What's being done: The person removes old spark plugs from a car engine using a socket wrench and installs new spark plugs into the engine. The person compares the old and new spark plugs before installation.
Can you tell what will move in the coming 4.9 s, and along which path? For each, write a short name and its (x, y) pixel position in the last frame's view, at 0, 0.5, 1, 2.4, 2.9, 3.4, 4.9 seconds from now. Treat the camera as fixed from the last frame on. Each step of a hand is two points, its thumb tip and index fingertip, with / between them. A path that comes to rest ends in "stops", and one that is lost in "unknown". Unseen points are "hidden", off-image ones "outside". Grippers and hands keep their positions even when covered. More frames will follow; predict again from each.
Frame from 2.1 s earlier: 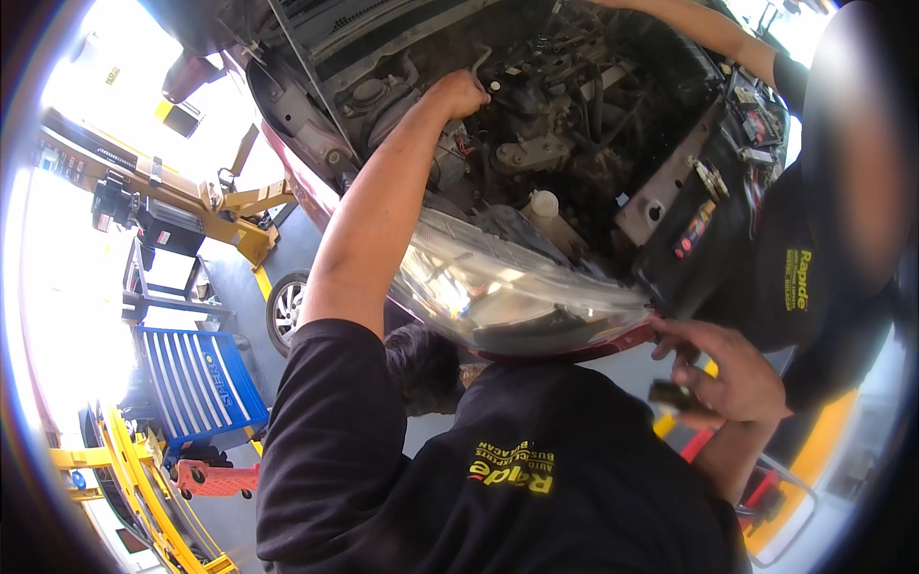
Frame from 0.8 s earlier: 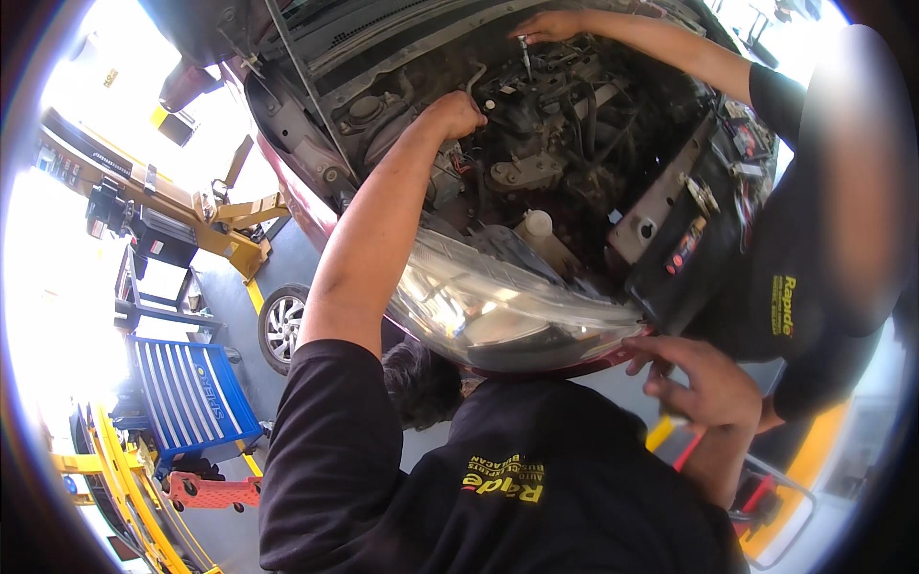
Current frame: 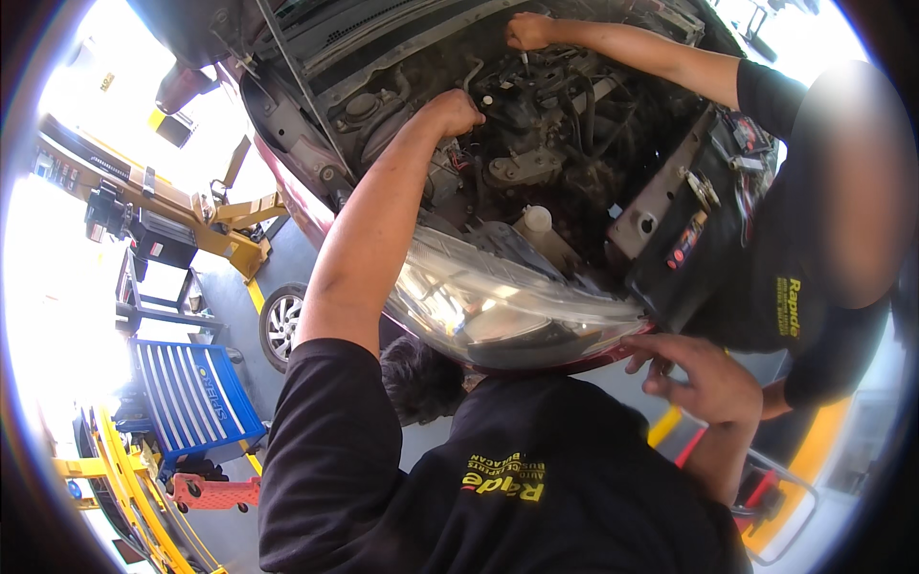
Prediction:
ratchet wrench with extension and socket: (523, 52) (523, 52) (523, 52) (536, 21) outside (758, 92) hidden
left hand: (483, 122)/(475, 121) (484, 122)/(474, 122) (478, 86)/(477, 83) outside outside (788, 47)/(781, 54) (496, 82)/(478, 81)
right hand: (654, 387)/(631, 340) (648, 386)/(628, 340) (647, 367)/(631, 320) (678, 297)/(668, 272) (725, 249)/(717, 223) (793, 79)/(794, 66) (624, 30)/(630, 37)

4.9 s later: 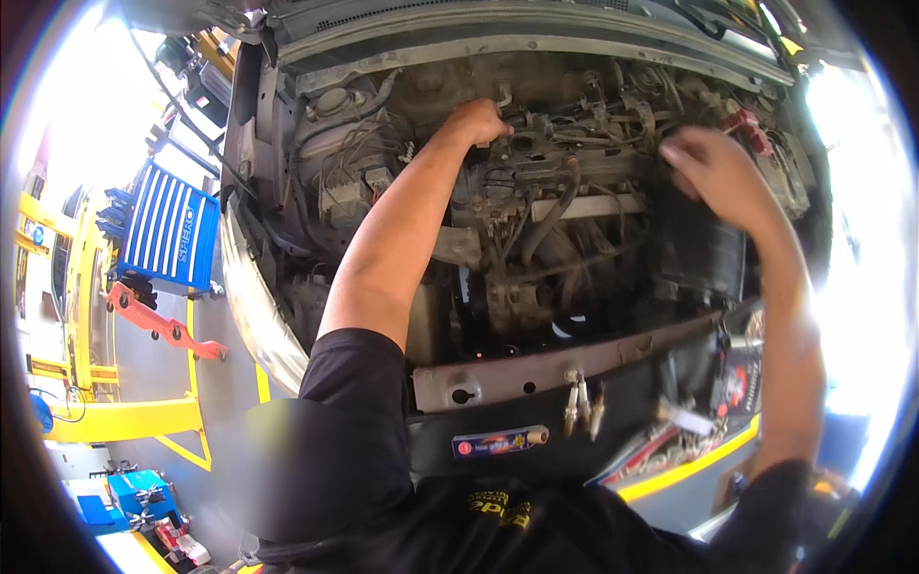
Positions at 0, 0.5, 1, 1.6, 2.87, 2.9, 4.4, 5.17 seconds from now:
black ignition coil: hidden (553, 85) (540, 96) (549, 132) stops
black ignition coil: hidden hidden hidden hidden hidden hidden (681, 103) (645, 105)
left hand: (506, 129)/(494, 117) (555, 103)/(537, 87) (541, 128)/(521, 121) (537, 121)/(531, 112) (564, 128)/(562, 117) (559, 115)/(556, 106) (621, 108)/(614, 98) (608, 118)/(605, 115)
right hand: (669, 154)/(680, 168) (550, 68)/(555, 75) (538, 84)/(551, 74) (574, 83)/(591, 83) (591, 104)/(587, 82) (586, 114)/(581, 92) (641, 99)/(634, 84) (632, 102)/(637, 84)

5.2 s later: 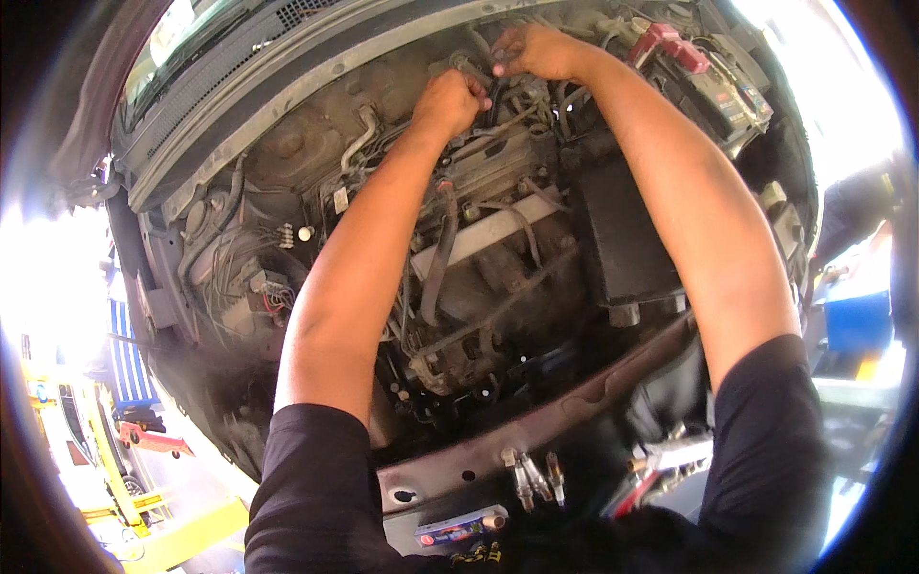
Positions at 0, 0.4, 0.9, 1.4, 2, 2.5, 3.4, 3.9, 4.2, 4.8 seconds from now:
black ribbed air filter housing: (627, 237) (627, 237) (627, 237) (627, 237) (627, 237) (627, 237) (627, 237) (627, 237) (627, 237) (622, 214)
black ignition coil: (497, 75) (506, 71) (482, 113) (472, 127) stops
small metal bolt: hidden hidden hidden hidden hidden hidden hidden hidden (340, 393) (320, 394)
left hand: (481, 103)/(476, 101) (491, 118)/(483, 112) (436, 67)/(441, 58) (617, 185)/(646, 156) (432, 328)/(464, 298) (360, 399)/(385, 354) (325, 355)/(331, 347) (344, 376)/(337, 363) (333, 380)/(331, 370) (315, 379)/(307, 372)
right hand: (498, 73)/(500, 48) (498, 74)/(486, 55) (473, 120)/(468, 90) (690, 83)/(671, 74) (679, 265)/(656, 236) (669, 403)/(659, 362) (721, 467)/(719, 438) (719, 449)/(717, 418) (738, 395)/(741, 356) (659, 293)/(682, 195)

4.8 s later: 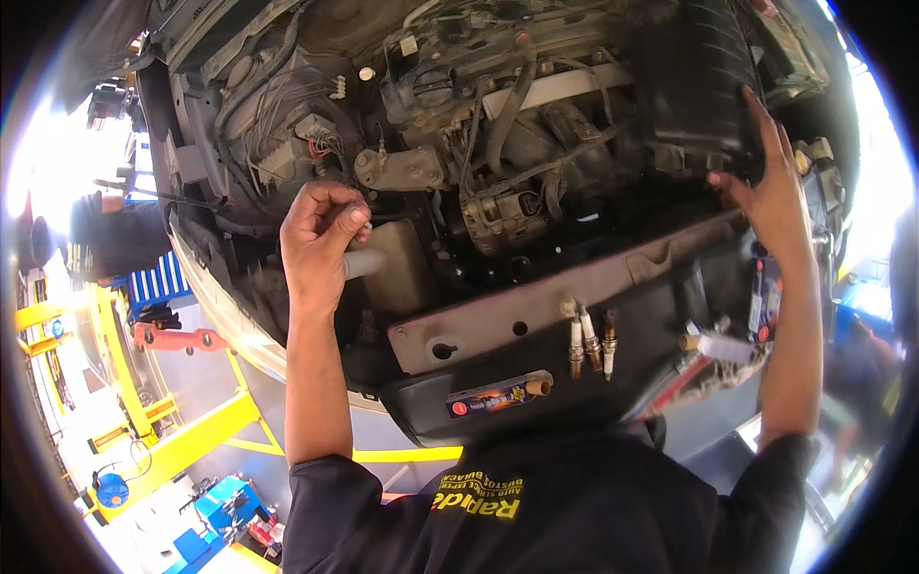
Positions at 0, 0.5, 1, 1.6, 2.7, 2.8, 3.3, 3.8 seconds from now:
black ribbed air filter housing: (695, 86) (677, 60) (655, 36) stops
small metal bolt: (365, 225) (374, 187) (426, 8) (436, 17) (434, 22) (430, 23) (447, 17) (440, 22)
left hand: (363, 207)/(353, 202) (371, 195)/(369, 175) (425, 7)/(419, 7) (432, 13)/(428, 7) (435, 18)/(432, 11) (433, 20)/(433, 12) (440, 15)/(442, 6) (439, 16)/(436, 15)
right hand: (720, 176)/(747, 88) (716, 142)/(733, 69) (785, 166)/(785, 125) (684, 60)/(673, 22) outside outside outside outside

